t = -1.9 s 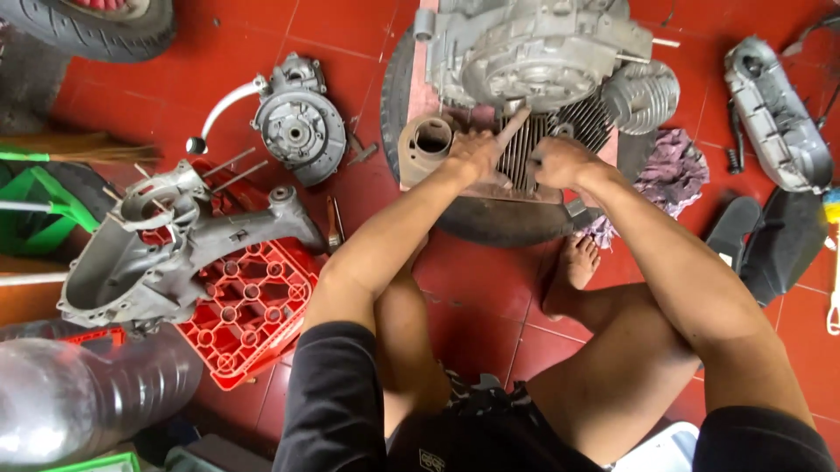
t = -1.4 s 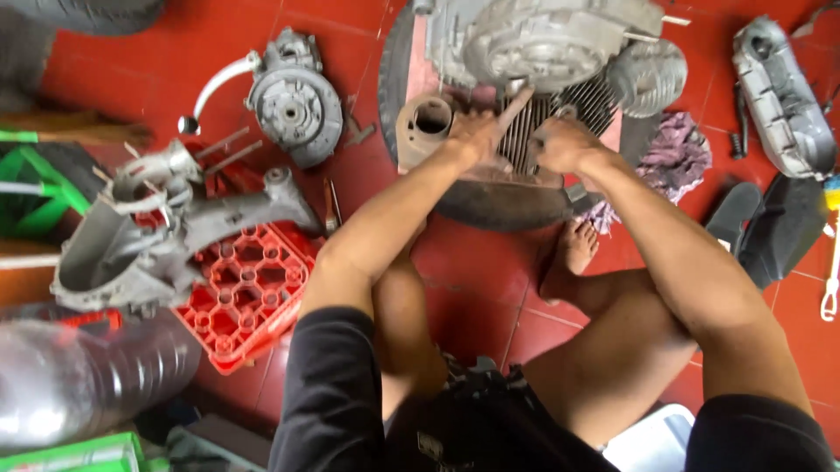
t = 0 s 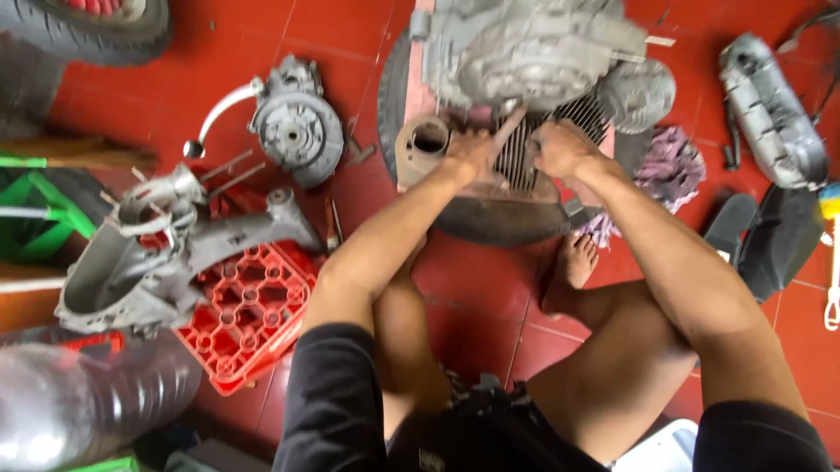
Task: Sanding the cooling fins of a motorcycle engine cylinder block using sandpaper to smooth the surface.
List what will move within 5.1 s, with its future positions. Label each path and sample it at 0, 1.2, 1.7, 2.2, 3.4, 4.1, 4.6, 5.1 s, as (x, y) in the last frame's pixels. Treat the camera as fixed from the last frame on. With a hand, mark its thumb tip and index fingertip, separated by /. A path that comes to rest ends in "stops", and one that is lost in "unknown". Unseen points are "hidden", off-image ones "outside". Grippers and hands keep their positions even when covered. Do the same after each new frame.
small piece of sandpaper: (532, 148) (535, 127) (531, 138) (537, 113) (540, 130) (535, 131) (531, 139) (530, 157)
right hand: (534, 156)/(540, 144) (540, 140)/(543, 142) (535, 138)/(541, 153) (536, 119)/(552, 123) (540, 144)/(552, 127) (538, 139)/(538, 139) (536, 140)/(535, 137) (533, 151)/(531, 148)

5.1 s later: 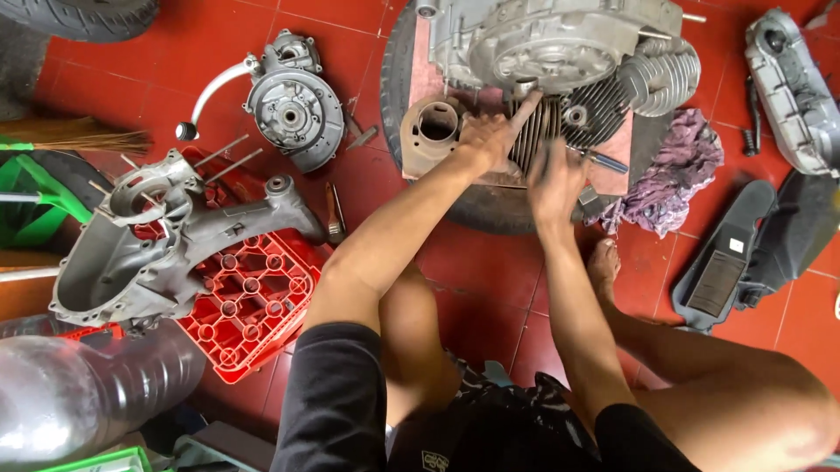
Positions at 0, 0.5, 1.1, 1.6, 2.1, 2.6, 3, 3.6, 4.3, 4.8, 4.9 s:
small piece of sandpaper: (542, 155) (543, 157) (548, 109) (548, 144) (541, 184) (538, 182) (538, 194) (540, 179) (541, 182) (538, 188) (546, 160)
left hand: (513, 177)/(528, 100) (517, 179)/(533, 92) (518, 174)/(533, 87) (519, 177)/(535, 89) (510, 169)/(530, 82) (512, 170)/(533, 84) (514, 175)/(535, 88) (514, 181)/(531, 94) (516, 173)/(535, 87) stops
right hand: (546, 148)/(544, 145) (547, 157)/(550, 144) (553, 127)/(554, 102) (548, 148)/(551, 130) (537, 179)/(540, 180) (534, 181)/(535, 188) (534, 189)/(534, 198) (540, 178)/(542, 175) (543, 178)/(543, 175) (540, 186)/(539, 184) (547, 169)/(546, 171)

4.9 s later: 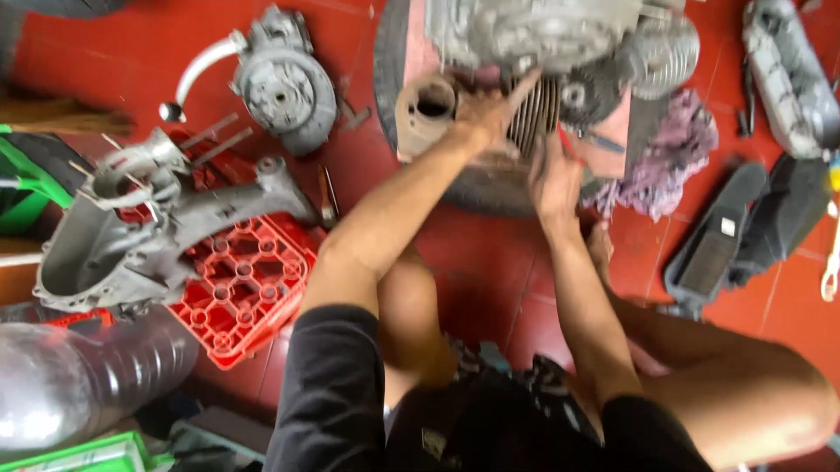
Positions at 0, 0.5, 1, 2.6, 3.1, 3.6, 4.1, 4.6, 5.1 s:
small piece of sandpaper: (543, 144) (536, 164) (542, 173) (563, 149) (567, 145) (571, 135) (574, 144) (564, 163) (569, 160)
left hand: (515, 156)/(536, 69) (509, 157)/(530, 68) (516, 155)/(535, 71) (550, 128)/(500, 89) (554, 110)/(500, 79) stops
right hand: (545, 153)/(544, 155) (539, 166)/(538, 157) (536, 167)/(539, 167) (554, 154)/(559, 156) (558, 149)/(563, 151) (569, 139)/(574, 149) (567, 154)/(570, 160) (567, 165)/(570, 171) (563, 163)/(569, 166)

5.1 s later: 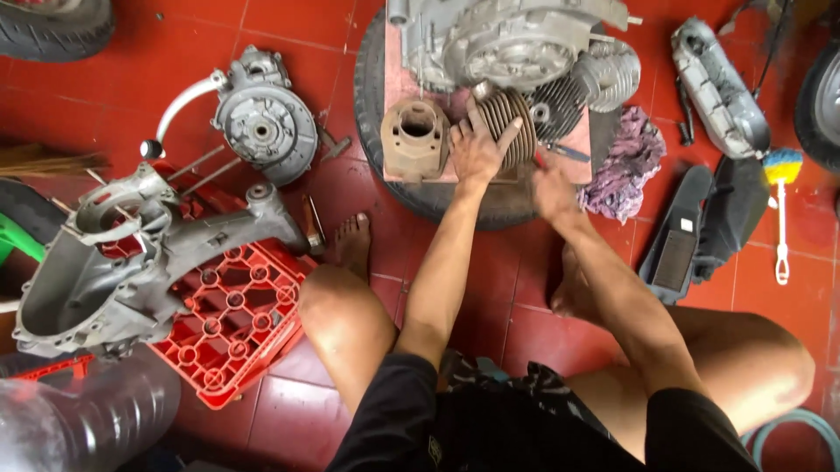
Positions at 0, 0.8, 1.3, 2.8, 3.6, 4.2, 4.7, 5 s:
small piece of sandpaper: (533, 170) (532, 145) (536, 150) (530, 156) (518, 128) (522, 137) (516, 120) (523, 165)
left hand: (520, 121)/(468, 99) (512, 118)/(468, 101) (512, 119)/(469, 100) (509, 115)/(467, 99) (506, 117)/(464, 101) (496, 115)/(463, 99) stops
right hand: (528, 174)/(533, 176) (528, 157)/(534, 150) (531, 153)/(537, 158) (529, 158)/(532, 154) (510, 131)/(518, 136) (510, 134)/(523, 143) (514, 124)/(524, 134) (516, 156)/(525, 167)

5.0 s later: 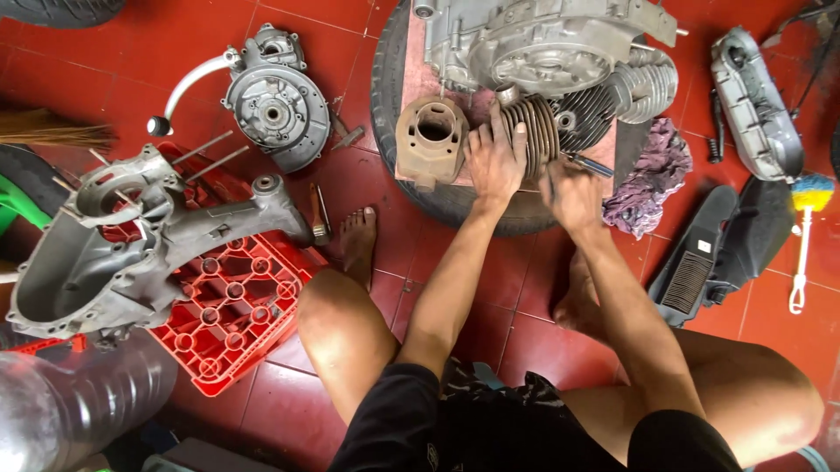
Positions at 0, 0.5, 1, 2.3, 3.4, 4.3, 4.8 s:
brown finned cylinder block: (526, 132) (521, 139) (520, 144) (514, 153) (512, 152) (514, 150) (521, 142)
small piece of sandpaper: (550, 177) (548, 149) (544, 170) (540, 171) (554, 140) (506, 221) (562, 178)
left hand: (524, 127)/(494, 105) (519, 135)/(491, 109) (511, 154)/(500, 114) (509, 171)/(501, 129) (509, 179)/(496, 131) (506, 162)/(495, 122) (514, 153)/(502, 114)
right hand: (543, 166)/(552, 179) (545, 150)/(552, 163) (537, 170)/(543, 177) (537, 163)/(539, 177) (547, 136)/(547, 134) (499, 230)/(509, 234) (560, 188)/(572, 185)

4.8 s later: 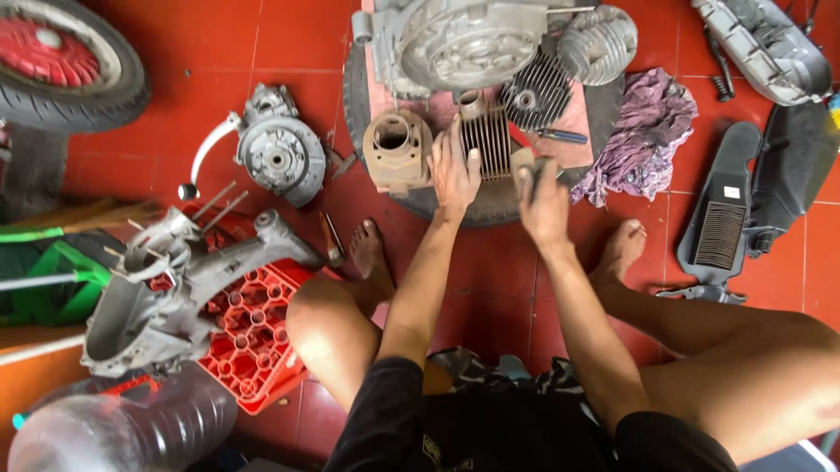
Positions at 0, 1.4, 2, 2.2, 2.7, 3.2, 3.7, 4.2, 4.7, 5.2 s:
small piece of sandpaper: (524, 163) (508, 160) (511, 134) (509, 113) (521, 178) (524, 181) (519, 170) (525, 139) (513, 152) (516, 125)
left hand: (477, 150)/(457, 117) (491, 144)/(454, 121) (496, 145)/(457, 118) (495, 143)/(458, 118) (495, 141)/(459, 118) (493, 151)/(450, 130) (485, 139)/(451, 129) (492, 131)/(458, 124) (487, 135)/(458, 127) (501, 137)/(465, 126)
right hand: (522, 173)/(537, 166) (504, 156)/(510, 158) (502, 129)/(507, 126) (504, 111)/(509, 108) (508, 170)/(521, 179) (513, 179)/(522, 180) (510, 165)/(516, 171) (527, 141)/(531, 150) (511, 158)/(525, 160) (507, 128)/(517, 131)

